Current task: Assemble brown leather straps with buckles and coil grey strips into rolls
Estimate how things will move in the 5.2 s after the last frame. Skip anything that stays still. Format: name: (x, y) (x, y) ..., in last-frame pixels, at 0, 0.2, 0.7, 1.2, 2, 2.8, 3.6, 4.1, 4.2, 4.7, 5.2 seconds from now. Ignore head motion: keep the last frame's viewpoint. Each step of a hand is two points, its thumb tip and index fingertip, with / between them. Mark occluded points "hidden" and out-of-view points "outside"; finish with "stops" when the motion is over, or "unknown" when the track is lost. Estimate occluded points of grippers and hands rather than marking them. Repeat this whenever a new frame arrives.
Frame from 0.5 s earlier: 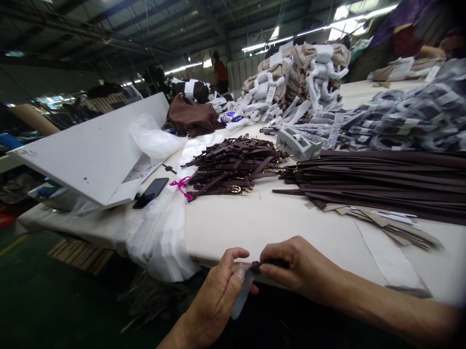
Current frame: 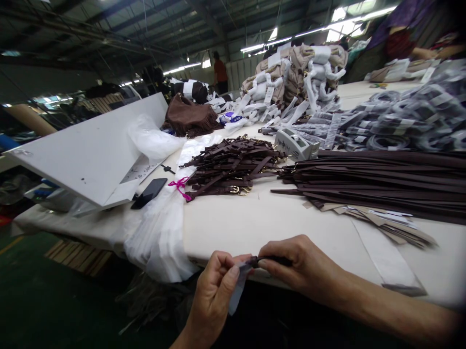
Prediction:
brown leather strap with buckle: (255, 262) (254, 260) (250, 280) (248, 268) (241, 272) (239, 259) (235, 256) (239, 261) (240, 263) (236, 274) (233, 282)
translucent white sleeve: (239, 285) (246, 268) (242, 287) (239, 275) (237, 279) (237, 266) (229, 259) (228, 265) (230, 270) (224, 285) (228, 286)
left hand: (237, 267)/(237, 271) (241, 270)/(242, 273) (248, 264)/(246, 270) (249, 278)/(244, 249) (251, 286)/(253, 264) (237, 275)/(236, 251) (226, 266)/(228, 269) (236, 269)/(230, 255) (233, 268)/(229, 270) (233, 288)/(235, 284) (236, 283)/(235, 290)
right hand: (264, 263)/(260, 270) (263, 264)/(264, 273) (269, 292)/(256, 282) (254, 274)/(251, 284) (249, 271)/(249, 280) (238, 252)/(249, 262) (236, 259)/(240, 267) (239, 267)/(238, 272) (237, 271)/(237, 275) (244, 264)/(240, 267) (234, 269)/(234, 262)

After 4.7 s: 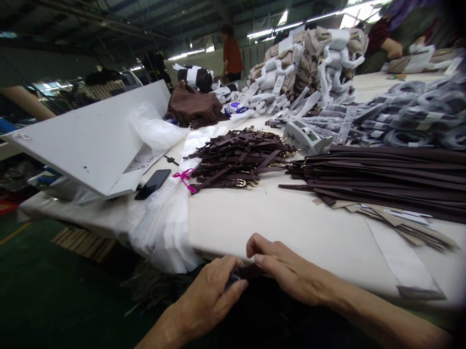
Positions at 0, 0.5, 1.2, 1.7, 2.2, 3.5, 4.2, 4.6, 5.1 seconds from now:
brown leather strap with buckle: (246, 270) (242, 279) (245, 286) (243, 284) (245, 280) (247, 274) (245, 284) (248, 284) (240, 280)
translucent white sleeve: (233, 280) (237, 282) (233, 289) (222, 309) (220, 300) (225, 323) (238, 288) (194, 284) (234, 280)
left hand: (242, 284)/(244, 280) (246, 280)/(244, 286) (246, 297)/(245, 295) (236, 281)/(238, 282) (233, 265)/(230, 278) (271, 305)/(256, 253) (254, 295)/(242, 296) (255, 278)/(249, 275) (247, 290)/(240, 292)
right hand: (256, 261)/(250, 264) (244, 266)/(243, 258) (249, 286)/(261, 289) (245, 284)/(256, 288) (259, 278)/(258, 282) (257, 281)/(260, 288) (251, 291)/(260, 301) (242, 279)/(256, 290) (244, 286)/(253, 297)

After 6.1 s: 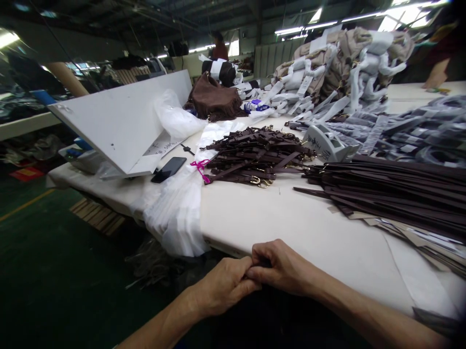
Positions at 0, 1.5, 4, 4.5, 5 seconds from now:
right hand: (256, 273)/(262, 274) (272, 267)/(271, 265) unknown

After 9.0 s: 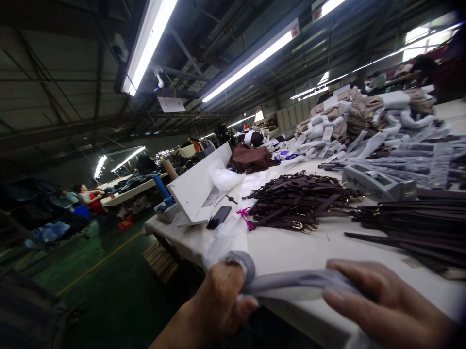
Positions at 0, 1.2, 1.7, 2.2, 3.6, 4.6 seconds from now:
brown leather strap with buckle: (266, 282) (262, 269) (250, 286) (248, 283) (313, 264) (339, 266)
translucent white sleeve: (266, 284) (262, 269) (250, 286) (248, 283) (313, 264) (339, 266)
left hand: (255, 299)/(249, 289) (266, 267)/(271, 268) (246, 272)/(258, 298) (230, 253)/(248, 271) (335, 289)/(325, 286) (352, 290)/(355, 283)

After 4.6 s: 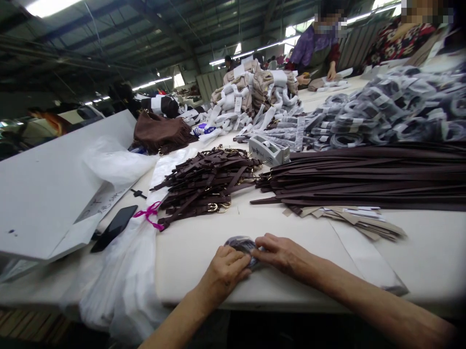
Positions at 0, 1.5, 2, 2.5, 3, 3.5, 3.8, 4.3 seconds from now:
brown leather strap with buckle: (242, 250) hidden (245, 249) (242, 249) (228, 233) (214, 238) (211, 241) (225, 247)
translucent white sleeve: (242, 250) hidden (245, 249) (242, 249) (228, 233) (214, 238) (211, 241) (225, 247)
tan paper strip: hidden hidden (350, 212) (313, 235) (284, 246) (253, 245) (249, 249) (243, 275)
right hand: (262, 257)/(252, 257) (338, 213)/(336, 203) (362, 217)/(359, 220) (326, 232)/(315, 234) (278, 237)/(283, 241) (246, 246)/(255, 244) (241, 249)/(252, 246) (247, 281)/(233, 269)

